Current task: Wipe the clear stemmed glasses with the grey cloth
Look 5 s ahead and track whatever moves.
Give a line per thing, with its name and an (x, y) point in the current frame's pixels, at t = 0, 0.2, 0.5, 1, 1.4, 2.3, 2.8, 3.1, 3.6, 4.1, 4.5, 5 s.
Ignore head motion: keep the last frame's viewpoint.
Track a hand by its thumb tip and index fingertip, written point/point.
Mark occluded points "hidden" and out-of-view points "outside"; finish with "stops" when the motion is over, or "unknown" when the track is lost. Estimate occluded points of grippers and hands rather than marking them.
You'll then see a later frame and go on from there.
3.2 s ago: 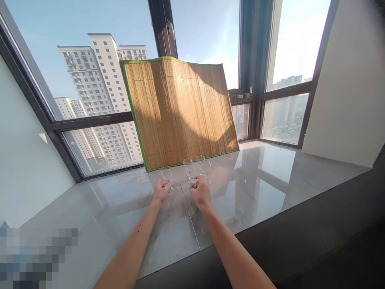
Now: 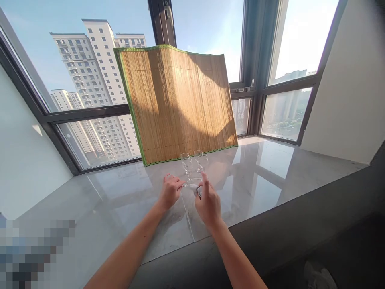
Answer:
grey cloth: (196, 190) (204, 184) (200, 191) (223, 179) (224, 179) (215, 176) (210, 187) (207, 193) (207, 189) (200, 192) (200, 191) (203, 189)
clear stemmed glass: (189, 185) (193, 186) (193, 188) (189, 177) (190, 177) (189, 180) (178, 178) (158, 172) stops
clear stemmed glass: (186, 165) (186, 165) (186, 165) (186, 165) (186, 165) (186, 165) (186, 165) (186, 165) (186, 165) (186, 165) (183, 172) (179, 172)
left hand: (180, 186)/(187, 186) (180, 185)/(188, 185) (180, 185)/(189, 184) (185, 186)/(186, 188) (189, 189)/(188, 187) (190, 196)/(194, 188) (186, 197)/(187, 191) (171, 186)/(168, 184) (186, 192)/(182, 186) (193, 192)/(191, 183) (189, 196)/(183, 190) (188, 192)/(187, 186)
right hand: (202, 192)/(203, 172) (209, 186)/(210, 166) (208, 194)/(202, 172) (218, 176)/(230, 171) (219, 178)/(231, 171) (210, 180)/(223, 158) (212, 190)/(210, 175) (202, 192)/(208, 174) (209, 189)/(212, 179) (203, 195)/(203, 178) (206, 194)/(203, 179) (208, 192)/(206, 177)

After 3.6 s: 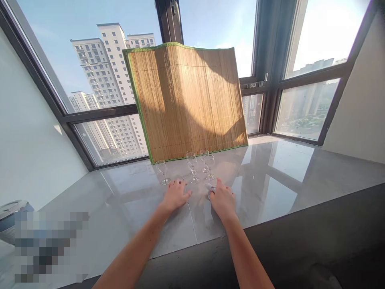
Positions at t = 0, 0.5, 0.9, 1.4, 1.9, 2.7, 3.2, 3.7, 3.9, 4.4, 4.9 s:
grey cloth: (212, 191) (205, 194) (205, 192) (208, 191) (209, 191) (206, 193) (207, 197) stops
clear stemmed glass: (192, 166) (192, 166) (188, 172) (184, 172) (162, 174) (161, 174) stops
clear stemmed glass: (210, 165) (210, 165) (210, 165) (210, 165) (210, 165) (210, 165) (210, 165) (205, 166) (183, 171) (173, 167) (171, 168)
left hand: (191, 192)/(188, 186) (198, 192)/(197, 183) (194, 197)/(188, 190) (193, 192)/(192, 186) (179, 190)/(170, 185) (175, 191)/(172, 193) (185, 193)/(185, 194) (191, 199)/(194, 201) (192, 199)/(194, 202) stops
right hand: (214, 191)/(218, 180) (209, 196)/(209, 179) (211, 196)/(209, 180) (214, 194)/(212, 178) (216, 195)/(215, 179) (212, 195)/(213, 181) (204, 182)/(215, 165) (200, 164)/(202, 155) (178, 166)/(182, 153) (170, 168)/(171, 155) (188, 160)/(191, 151)

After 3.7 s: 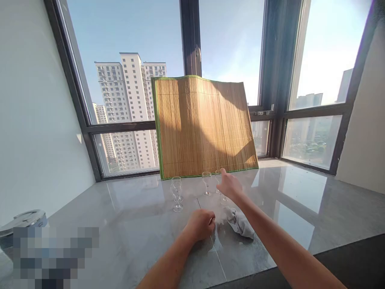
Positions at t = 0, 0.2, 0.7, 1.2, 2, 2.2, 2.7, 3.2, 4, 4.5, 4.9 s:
grey cloth: (241, 225) (241, 225) (241, 225) (241, 225) (241, 225) (241, 225) (241, 225) (241, 225) (236, 224) (234, 213) (234, 219)
clear stemmed glass: (207, 182) (207, 182) (207, 182) (207, 181) (196, 190) (193, 189) stops
clear stemmed glass: (220, 174) (220, 174) (220, 174) (220, 174) (220, 174) (220, 174) (218, 181) (184, 207) (181, 207) stops
clear stemmed glass: (223, 186) (200, 189) (191, 184) stops
left hand: (212, 222)/(214, 225) (213, 222)/(213, 225) (211, 220)/(211, 225) (212, 219)/(212, 222) (211, 220)/(211, 220) (214, 221)/(215, 217) (222, 230)/(222, 222) (228, 243)/(238, 235) (229, 238)/(233, 234) (190, 196)/(184, 186) (167, 185)/(171, 186)
right hand: (220, 184)/(221, 174) (198, 184)/(201, 171) (188, 185)/(189, 172) (205, 178)/(208, 169) (191, 188)/(195, 176) (193, 183)/(199, 173) (215, 176)/(221, 168) (179, 206)/(184, 181) (229, 204)/(239, 194) (234, 215)/(239, 198) (236, 222)/(240, 200)

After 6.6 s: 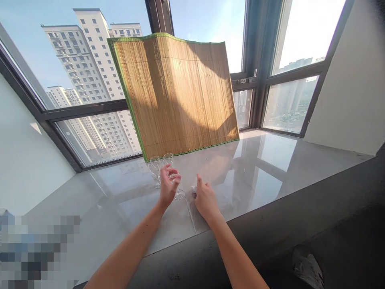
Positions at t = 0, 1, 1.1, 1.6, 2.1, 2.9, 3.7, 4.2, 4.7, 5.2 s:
grey cloth: (194, 191) (203, 170) (200, 174) (206, 173) (194, 182) (193, 181) (190, 181) (197, 168) (198, 168) (197, 188)
clear stemmed glass: (176, 182) (189, 175) (189, 177) (191, 176) (185, 176) (181, 174) (190, 171) (198, 158) stops
left hand: (179, 175)/(171, 165) (181, 183)/(185, 171) (182, 184)/(186, 172) (188, 184)/(187, 177) (186, 178)/(185, 175) (185, 179)/(183, 180) (177, 180)/(179, 177) (175, 177)/(173, 181) (175, 178)/(167, 177) (176, 177)/(172, 174)
right hand: (202, 194)/(197, 175) (206, 173)/(201, 161) (202, 176)/(200, 162) (204, 169)/(210, 160) (193, 181)/(196, 166) (193, 180)/(199, 166) (191, 182)/(196, 169) (197, 166)/(205, 158) (196, 167)/(207, 156) (201, 187)/(198, 169)

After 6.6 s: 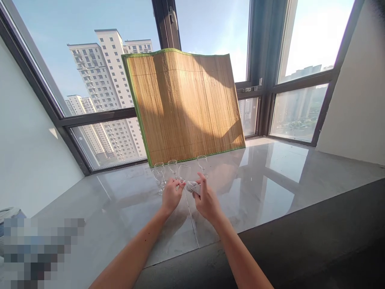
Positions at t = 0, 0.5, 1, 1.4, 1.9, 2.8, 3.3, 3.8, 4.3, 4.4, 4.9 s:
grey cloth: (194, 188) (208, 180) (202, 189) (210, 181) (195, 192) (203, 183) (186, 201) (192, 195) (202, 191) (202, 192) (199, 199)
clear stemmed glass: (160, 177) (160, 177) (160, 177) (160, 177) (160, 177) (160, 177) (160, 177) (159, 176) (159, 175) (160, 175) (183, 177)
clear stemmed glass: (185, 181) (197, 185) (196, 190) (188, 175) (175, 173) (190, 179) (188, 187) (198, 175) (208, 170) stops
left hand: (183, 183)/(183, 187) (191, 192)/(189, 195) (190, 194)/(192, 194) (190, 185)/(190, 193) (182, 180)/(183, 185) (192, 194)/(191, 185) (155, 177)/(141, 173) (165, 180)/(152, 177) (167, 182)/(158, 179) (166, 183)/(159, 180) (186, 185)/(186, 180)
right hand: (198, 192)/(198, 174) (213, 183)/(210, 167) (206, 191)/(203, 174) (211, 181)/(214, 171) (195, 195)/(194, 179) (202, 184)/(205, 173) (193, 203)/(184, 194) (197, 198)/(194, 192) (206, 192)/(203, 180) (206, 192)/(203, 180) (200, 198)/(200, 181)

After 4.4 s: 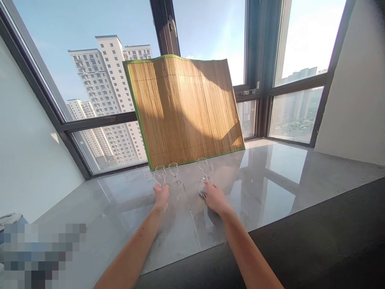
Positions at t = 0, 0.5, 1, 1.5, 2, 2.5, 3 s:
grey cloth: (203, 194) (200, 201) (199, 189) (208, 187) (213, 181) (205, 187) (199, 196)
clear stemmed glass: (161, 178) (184, 180) (191, 189) (195, 189) (197, 188) (192, 182) (189, 177)
left hand: (168, 186)/(160, 183) (187, 188)/(187, 182) (187, 193)/(189, 187) (189, 194)/(194, 187) (192, 194)/(192, 194) (190, 190)/(190, 190) (190, 194)/(192, 191)
right hand: (207, 194)/(204, 182) (201, 200)/(201, 183) (204, 192)/(200, 175) (212, 190)/(208, 174) (212, 180)/(217, 171) (205, 189)/(205, 178) (204, 193)/(203, 181)

